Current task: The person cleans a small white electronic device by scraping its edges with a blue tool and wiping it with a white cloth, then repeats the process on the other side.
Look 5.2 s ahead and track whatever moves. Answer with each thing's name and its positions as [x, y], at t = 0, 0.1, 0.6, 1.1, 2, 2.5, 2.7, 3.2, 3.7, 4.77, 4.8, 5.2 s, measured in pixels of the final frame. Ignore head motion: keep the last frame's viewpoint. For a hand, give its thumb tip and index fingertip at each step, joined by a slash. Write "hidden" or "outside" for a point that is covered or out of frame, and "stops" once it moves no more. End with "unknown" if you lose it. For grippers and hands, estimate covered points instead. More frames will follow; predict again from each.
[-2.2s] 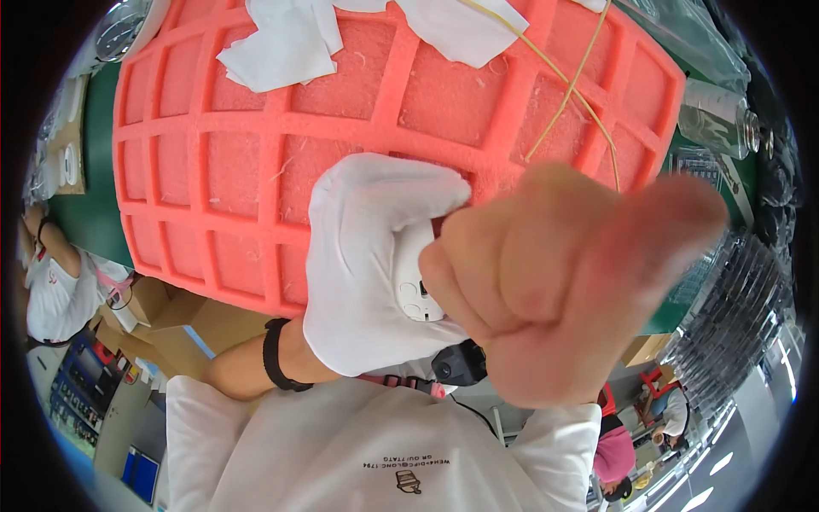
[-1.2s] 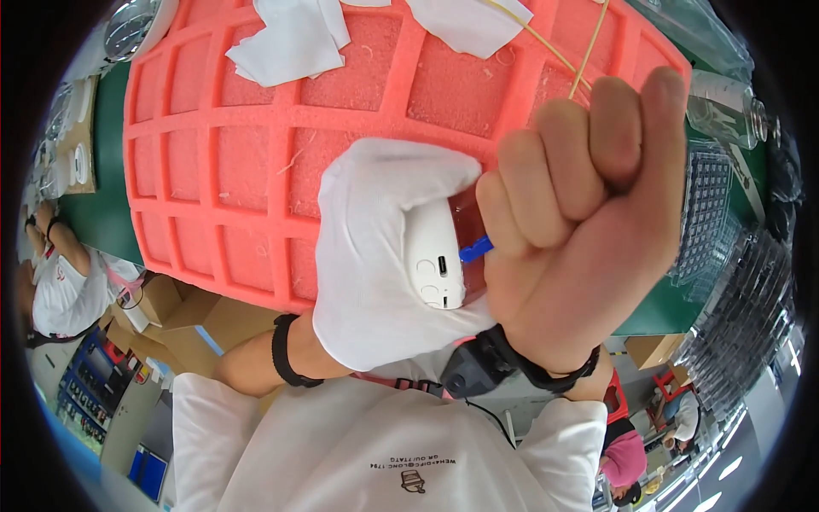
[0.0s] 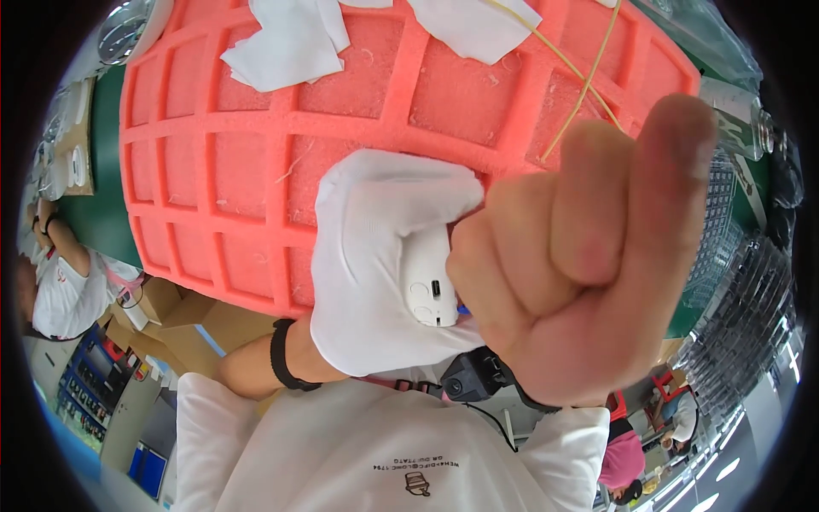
white rounded electronic device with clear dome: [430, 275] [434, 271] [420, 268] [417, 269] [413, 267] [424, 269] [416, 266] [456, 243] [475, 229] [457, 259] [454, 260] [446, 285]
blue plastic scraping tool: [463, 310] [474, 280] [478, 287] [470, 299] [465, 298] [472, 301] [460, 319] [649, 361] [526, 336] [506, 272] [501, 273] [472, 297]
left hand: [492, 314]/[473, 212] [496, 313]/[461, 210] [493, 287]/[459, 197] [494, 298]/[472, 202] [499, 292]/[459, 190] [503, 286]/[470, 189] [496, 282]/[457, 197] [492, 277]/[480, 178] [490, 261]/[486, 170] [474, 264]/[506, 194] [475, 263]/[503, 193] [466, 258]/[480, 202]
right hand: [689, 132]/[643, 225] [671, 116]/[628, 209] [664, 95]/[611, 209] [660, 77]/[612, 216] [656, 76]/[622, 193] [665, 81]/[613, 222] [657, 58]/[602, 223] [592, 307]/[548, 313] [513, 258]/[503, 261] [742, 170]/[655, 245] [741, 185]/[651, 252] [739, 221]/[642, 282]

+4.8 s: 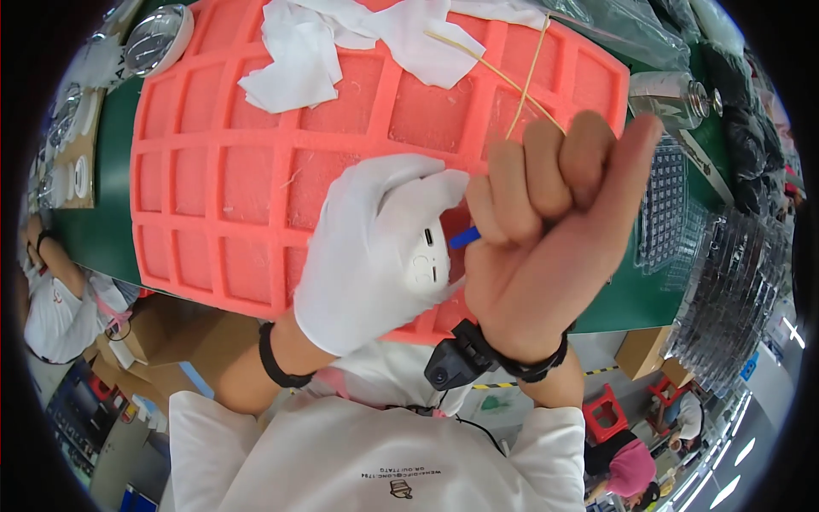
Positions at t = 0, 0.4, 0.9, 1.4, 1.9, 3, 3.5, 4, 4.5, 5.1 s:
white rounded electronic device with clear dome: [431, 250] [425, 269] [426, 253] [424, 263] [415, 264] [425, 267] [424, 240] [428, 241] [427, 251] [419, 236]
blue plastic scraping tool: [467, 237] [447, 260] [583, 113] [517, 178] [453, 240] [600, 146] [449, 260] [452, 236] [448, 244] [444, 260]
left hand: [450, 257]/[465, 184] [442, 251]/[448, 194] [459, 262]/[444, 176] [472, 260]/[441, 167] [462, 280]/[438, 193] [452, 298]/[436, 212] [460, 266]/[444, 179] [457, 271]/[438, 183] [464, 286]/[438, 190] [466, 260]/[428, 183]
right hand: [652, 129]/[586, 199] [663, 161]/[585, 223] [528, 106]/[525, 212] [589, 131]/[539, 206] [616, 127]/[562, 202] [578, 91]/[546, 195] [577, 90]/[546, 195] [615, 103]/[562, 193] [599, 85]/[564, 179] [600, 89]/[559, 176]

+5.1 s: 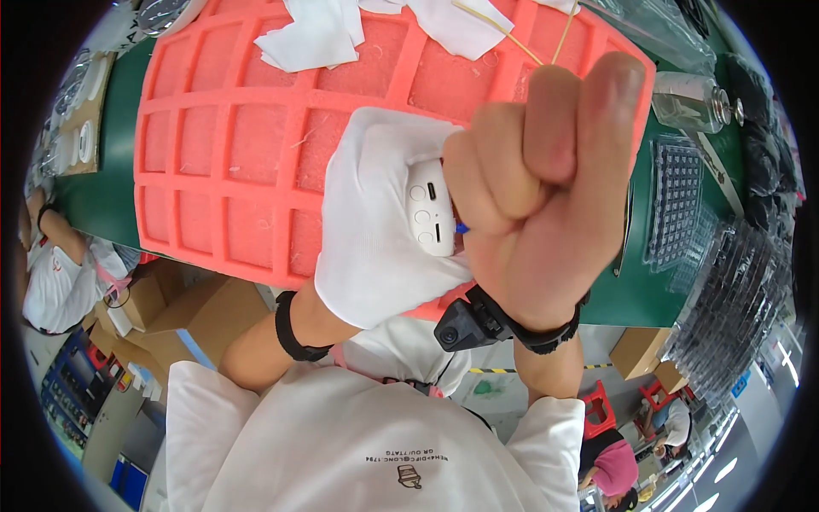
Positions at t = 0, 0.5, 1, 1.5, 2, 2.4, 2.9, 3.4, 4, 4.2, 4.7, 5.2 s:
white rounded electronic device with clear dome: [431, 207] [427, 205] [440, 200] [443, 205] [441, 212] [443, 213] [443, 205] [450, 222] [446, 212] stops
blue plastic scraping tool: [462, 228] [463, 224] [572, 238] [543, 218] [526, 218] [520, 225] [517, 301] [528, 286] [558, 268] [565, 269] [542, 318] [484, 293]
left hand: [477, 236]/[446, 153] [478, 224]/[446, 151] [472, 226]/[458, 141] [478, 237]/[462, 142] [478, 252]/[460, 148] [482, 244]/[461, 148] [473, 238]/[464, 143] [450, 235]/[471, 145] [449, 232]/[473, 146] [446, 237]/[470, 146] [457, 234]/[474, 145] [460, 237]/[467, 149]
right hand: [632, 72]/[585, 153] [608, 47]/[562, 148] [694, 225]/[576, 230] [571, 185]/[513, 202] [555, 177]/[493, 212] [551, 168]/[500, 224] [481, 250]/[475, 225] [490, 243]/[493, 235] [494, 251]/[497, 240] [501, 255]/[504, 241] [487, 249]/[482, 216] [491, 240]/[484, 222]

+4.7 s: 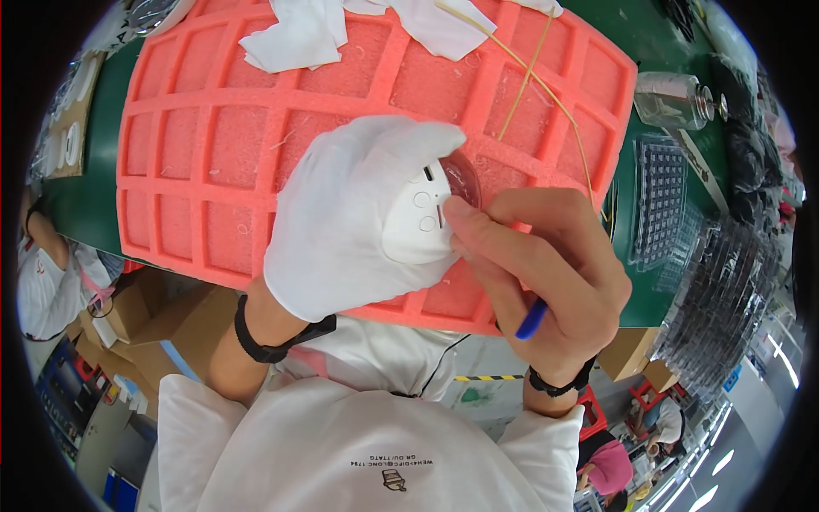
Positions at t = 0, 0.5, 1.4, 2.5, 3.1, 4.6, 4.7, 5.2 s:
white rounded electronic device with clear dome: [426, 212] [429, 212] [436, 220] [423, 212] [427, 213] [419, 232] [429, 225] [430, 223]
blue plastic scraping tool: [532, 317] [471, 295] [530, 265] [595, 278] [488, 193] hidden [584, 89] [465, 208]
left hand: [442, 235]/[458, 141] [444, 239]/[451, 145] [452, 231]/[472, 155] [446, 248]/[452, 145] [439, 223]/[461, 142] [442, 249]/[444, 164] [445, 241]/[450, 155] [427, 217]/[449, 143]
right hand: [473, 249]/[468, 214] [477, 240]/[469, 219] [486, 229]/[487, 218] [515, 256]/[518, 253] [643, 70]/[583, 120] [614, 66]/[543, 167] [629, 65]/[565, 152] [670, 156]/[593, 194]

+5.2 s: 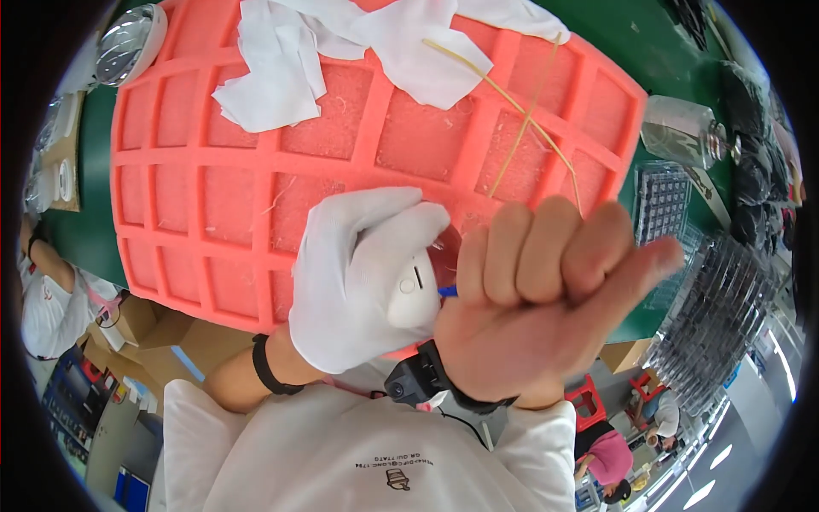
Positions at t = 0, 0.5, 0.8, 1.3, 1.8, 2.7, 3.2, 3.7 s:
white rounded electronic device with clear dome: [420, 284] [420, 293] [418, 300] [418, 287] [419, 280] [432, 267] [426, 265] [434, 259]
blue plastic scraping tool: [449, 291] [455, 291] [440, 302] [447, 293] [448, 283] [516, 348] [489, 287] [499, 305]
left hand: [418, 268]/[437, 212] [405, 254]/[439, 222] [410, 258]/[432, 220] [427, 264]/[437, 216] [426, 275]/[439, 217] [449, 272]/[449, 212] [440, 256]/[439, 209] [428, 265]/[443, 197]
right hand: [667, 241]/[577, 281] [641, 181]/[571, 242] [663, 219]/[559, 289] [653, 224]/[572, 266] [652, 204]/[560, 259] [467, 291]/[463, 287] [476, 283]/[478, 278] [474, 289]/[475, 288]

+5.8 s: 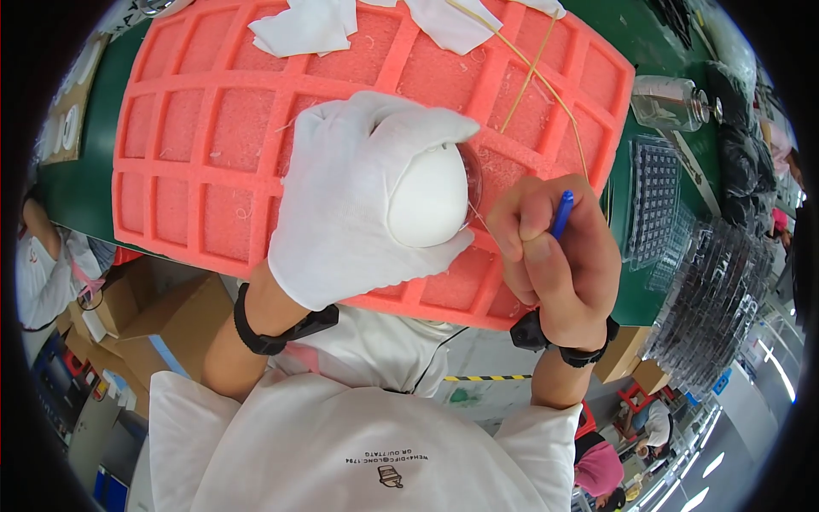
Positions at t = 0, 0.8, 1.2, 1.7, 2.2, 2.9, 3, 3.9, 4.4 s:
white rounded electronic device with clear dome: [431, 195] [432, 194] [431, 193] [432, 203] [427, 189] [424, 186] [426, 187] [425, 203] [422, 217]
blue plastic scraping tool: [562, 215] [581, 266] [578, 307] [545, 253] [561, 213] [576, 254] [568, 260] [636, 222] [490, 186]
left hand: [436, 219]/[460, 132] [431, 225]/[462, 132] [429, 224]/[463, 131] [421, 222]/[463, 148] [431, 237]/[454, 121] [425, 226]/[456, 124] [425, 227]/[454, 124] [431, 251]/[462, 143] [437, 251]/[471, 155]
right hand: [528, 241]/[527, 223] [543, 292]/[550, 277] [543, 328]/[549, 318] [524, 273]/[512, 251] [526, 222]/[504, 208] [547, 256]/[536, 250] [534, 257]/[529, 251] [604, 202]/[562, 217] [655, 94]/[605, 160]

